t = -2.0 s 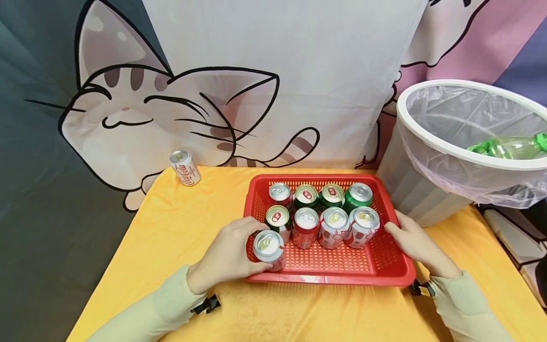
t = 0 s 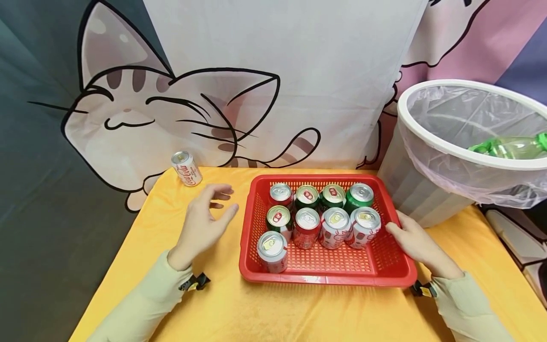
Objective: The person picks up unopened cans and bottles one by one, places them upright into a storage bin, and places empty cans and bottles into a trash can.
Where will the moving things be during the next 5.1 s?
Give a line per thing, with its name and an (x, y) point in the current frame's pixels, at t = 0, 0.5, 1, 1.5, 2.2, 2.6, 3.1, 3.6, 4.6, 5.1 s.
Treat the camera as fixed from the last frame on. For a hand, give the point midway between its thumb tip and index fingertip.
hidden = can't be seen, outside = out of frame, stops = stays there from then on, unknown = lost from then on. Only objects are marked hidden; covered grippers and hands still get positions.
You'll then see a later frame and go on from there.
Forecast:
silver and red soda can: (186, 169) (186, 169) (186, 166) (185, 165) (185, 165) (185, 166) (188, 169) (207, 169) (278, 227) (306, 255)
left hand: (232, 197) (195, 168) (182, 159) (178, 159) (181, 163) (181, 164) (185, 165) (204, 166) (281, 227) (309, 256)

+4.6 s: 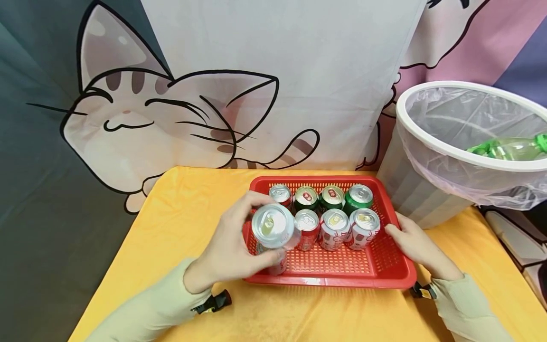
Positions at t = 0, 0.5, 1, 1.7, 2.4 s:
silver and red soda can: (276, 229) (304, 256) stops
left hand: (280, 229) (308, 258) (307, 257) (304, 256) (302, 253)

